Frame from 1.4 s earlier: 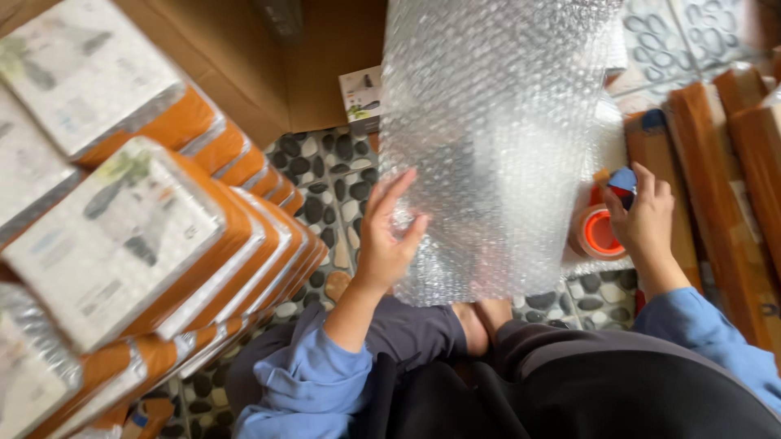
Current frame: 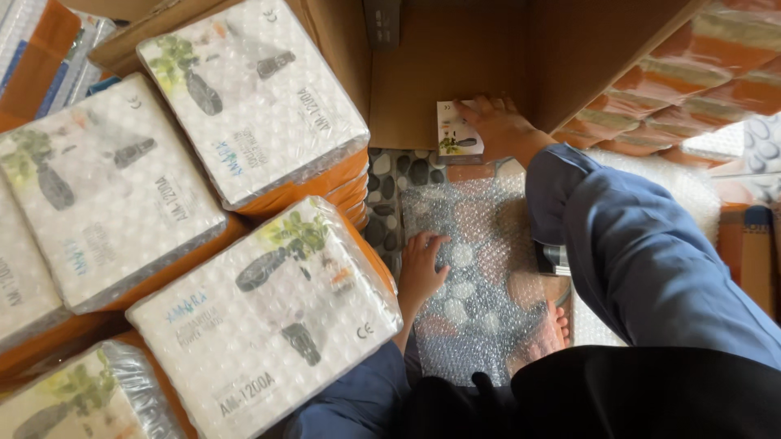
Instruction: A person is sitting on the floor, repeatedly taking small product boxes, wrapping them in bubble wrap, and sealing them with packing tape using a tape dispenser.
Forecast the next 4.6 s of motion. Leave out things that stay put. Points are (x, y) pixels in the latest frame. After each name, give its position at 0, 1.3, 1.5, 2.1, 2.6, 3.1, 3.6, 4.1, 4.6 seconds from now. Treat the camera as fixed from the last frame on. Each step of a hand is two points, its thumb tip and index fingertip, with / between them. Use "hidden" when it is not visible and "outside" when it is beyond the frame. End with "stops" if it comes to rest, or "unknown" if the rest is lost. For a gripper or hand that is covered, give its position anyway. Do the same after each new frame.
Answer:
small white product box: (461, 129) (462, 228) (464, 225) (463, 226) (467, 226) (467, 226) (472, 291) stops
clear bubble wrap sheet: (473, 274) (461, 283) (461, 283) (461, 283) (461, 283) (462, 264) (468, 296) (475, 272) (465, 284)
left hand: (446, 274)/(449, 244) (437, 276)/(421, 228) (443, 261)/(422, 228) (444, 262)/(422, 228) (434, 269)/(414, 230) (459, 372)/(460, 347) (475, 378)/(464, 374) (445, 258)/(451, 233) (450, 261)/(448, 258)
right hand: (487, 168)/(455, 109) (471, 260)/(491, 227) (478, 250)/(492, 234) (475, 252)/(495, 241) (473, 391)/(459, 346) (495, 360)/(487, 355) (499, 387)/(501, 375) (454, 243)/(462, 239) (450, 256)/(451, 250)

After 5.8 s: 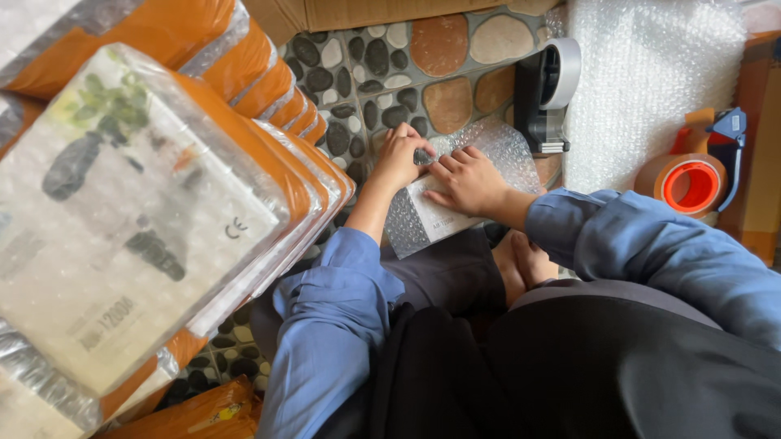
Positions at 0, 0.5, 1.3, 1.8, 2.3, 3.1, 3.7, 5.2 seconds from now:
small white product box: (448, 201) (450, 193) (466, 201) (454, 199) (454, 199) (451, 200) (452, 204) (464, 198)
clear bubble wrap sheet: (458, 189) (457, 175) (467, 177) (463, 173) (462, 175) (453, 177) (455, 182) (463, 177)
left hand: (433, 176)/(432, 161) (434, 151)/(429, 155) (449, 167)/(443, 166) (448, 172)/(458, 166) (447, 181)/(459, 169) (436, 202)/(456, 185) (417, 226)/(434, 219) (457, 204)/(467, 197)
right hand: (424, 200)/(435, 175) (425, 205)/(435, 171) (452, 225)/(438, 197) (456, 220)/(435, 194) (457, 220)/(439, 199) (455, 196)/(454, 174) (467, 193)/(469, 203) (548, 173)/(550, 178)

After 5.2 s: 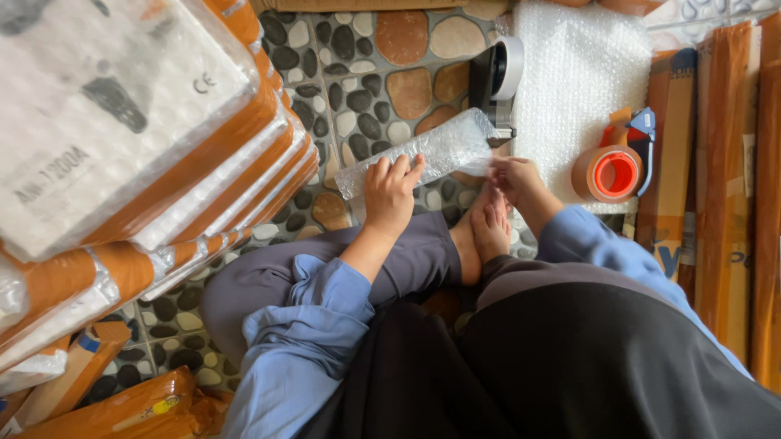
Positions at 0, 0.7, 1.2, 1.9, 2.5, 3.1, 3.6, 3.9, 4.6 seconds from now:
small white product box: (419, 156) (411, 154) (415, 162) (429, 139) (429, 151) (435, 161) (443, 148) (441, 150) (436, 146)
clear bubble wrap sheet: (419, 154) (410, 152) (419, 158) (429, 130) (428, 143) (435, 157) (444, 146) (442, 147) (437, 142)
left hand: (413, 174)/(422, 169) (407, 176)/(408, 187) (363, 193)/(358, 192) (432, 187)/(400, 145) (426, 160)/(414, 152) (427, 160)/(423, 170) (448, 172)/(446, 155) (448, 174)/(446, 156) (442, 168)/(441, 178)
right hand: (496, 162)/(497, 166) (416, 172)/(443, 175) (393, 214)/(367, 159) (444, 161)/(459, 114) (441, 152)/(451, 142) (450, 158)/(448, 155) (495, 131)/(496, 114) (500, 129)/(502, 136) (440, 156)/(448, 168)

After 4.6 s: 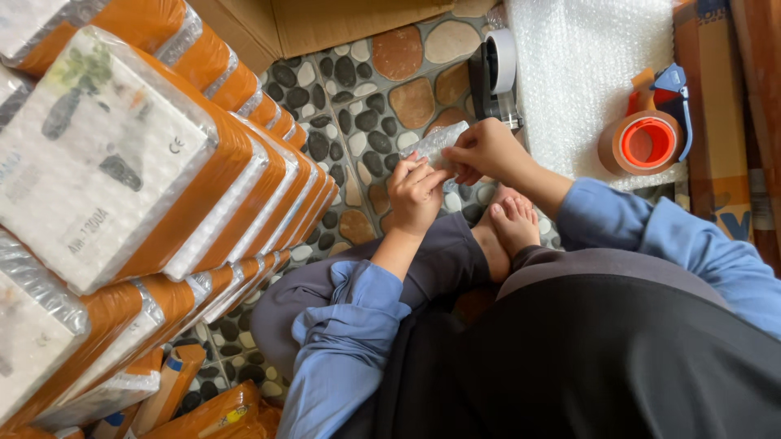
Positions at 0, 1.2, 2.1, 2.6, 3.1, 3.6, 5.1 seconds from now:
small white product box: (439, 151) (462, 156) (431, 143) (436, 153) (436, 162) (441, 168) (441, 156)
clear bubble wrap sheet: (439, 148) (470, 144) (431, 135) (437, 147) (435, 153) (440, 164) (441, 155)
left hand: (448, 172)/(449, 181) (458, 202)/(435, 158) (441, 181)/(418, 158) (447, 189)/(428, 162) (436, 172)/(426, 164) (439, 177)/(435, 161) (443, 171)/(449, 160)
right hand: (444, 160)/(456, 170) (476, 166)/(474, 128) (513, 118)/(514, 94) (457, 181)/(454, 146) (450, 164)/(455, 154) (447, 168)/(454, 124) (515, 127)/(518, 133)

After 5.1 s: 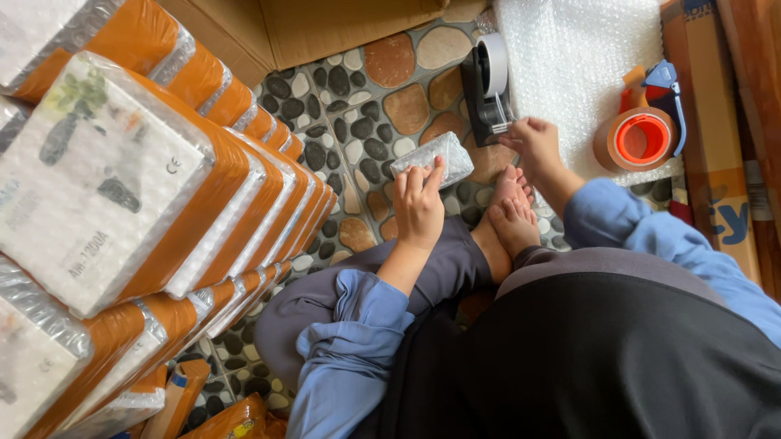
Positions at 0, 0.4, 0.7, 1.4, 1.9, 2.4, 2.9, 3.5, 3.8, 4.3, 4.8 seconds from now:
small white product box: (434, 163) (431, 161) (429, 157) (431, 160) (455, 172) (452, 170) (449, 168) (422, 166) (439, 176) (427, 172) (415, 168)
clear bubble wrap sheet: (434, 162) (431, 160) (429, 155) (431, 160) (455, 172) (452, 170) (449, 168) (422, 166) (439, 176) (427, 172) (415, 168)
blue and orange packing tape dispenser: (641, 123) (641, 123) (641, 123) (641, 123) (629, 121) (504, 171) (490, 174) (505, 188) (495, 191) (482, 184) (478, 189)
left hand: (437, 178)/(442, 167) (440, 177)/(443, 165) (447, 185)/(430, 187) (442, 175)/(422, 156) (460, 199)/(455, 152) (481, 215)/(485, 136) (469, 206)/(459, 151) (466, 210)/(478, 165) (450, 207)/(446, 161) (453, 210)/(461, 152) (411, 195)/(411, 136)
right hand: (507, 130)/(510, 136) (490, 156)/(485, 157) (437, 170)/(454, 180) (604, 141)/(616, 110) (643, 138)/(664, 89) (528, 210)/(489, 163) (513, 213)/(479, 161) (526, 223)/(492, 177) (517, 229)/(478, 176) (509, 226)/(470, 173) (505, 224)/(464, 179)

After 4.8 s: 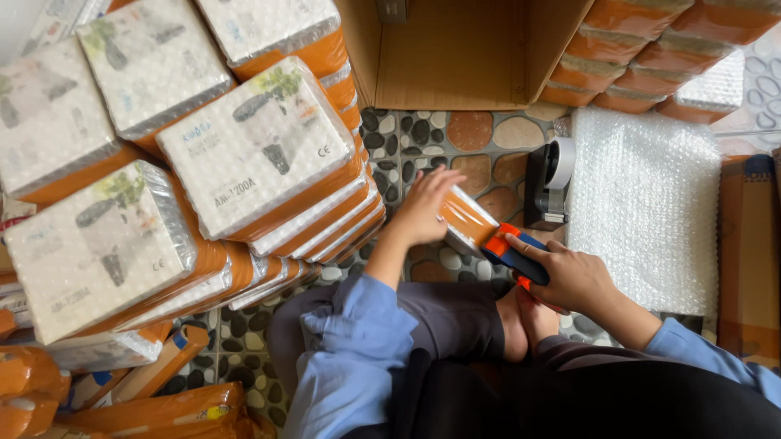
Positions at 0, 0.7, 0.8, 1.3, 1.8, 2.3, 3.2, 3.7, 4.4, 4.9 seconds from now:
small white product box: (466, 221) (472, 223) (467, 221) (461, 210) (481, 201) (528, 234) (761, 73) (736, 79) (748, 69) (748, 69)
clear bubble wrap sheet: (466, 221) (472, 223) (467, 221) (461, 210) (481, 201) (528, 234) (761, 73) (736, 79) (748, 69) (748, 69)
blue and orange packing tape dispenser: (517, 256) (537, 265) (528, 259) (540, 248) (640, 253) (656, 250) stops
left hand: (454, 242)/(471, 193) (458, 242)/(468, 197) (452, 236)/(461, 193) (448, 225)/(451, 185) (435, 195)/(452, 186) (476, 217)/(503, 216) (474, 214)/(477, 200) (480, 213)/(483, 199) (488, 213)/(489, 199) (611, 280)/(608, 239)
right hand: (534, 295)/(508, 243) (552, 302)/(528, 251) (542, 297)/(521, 250) (547, 287)/(531, 236) (654, 262)/(664, 227) (552, 262)/(565, 208) outside (766, 83)/(764, 80) (749, 96)/outside (649, 280)/(662, 249)

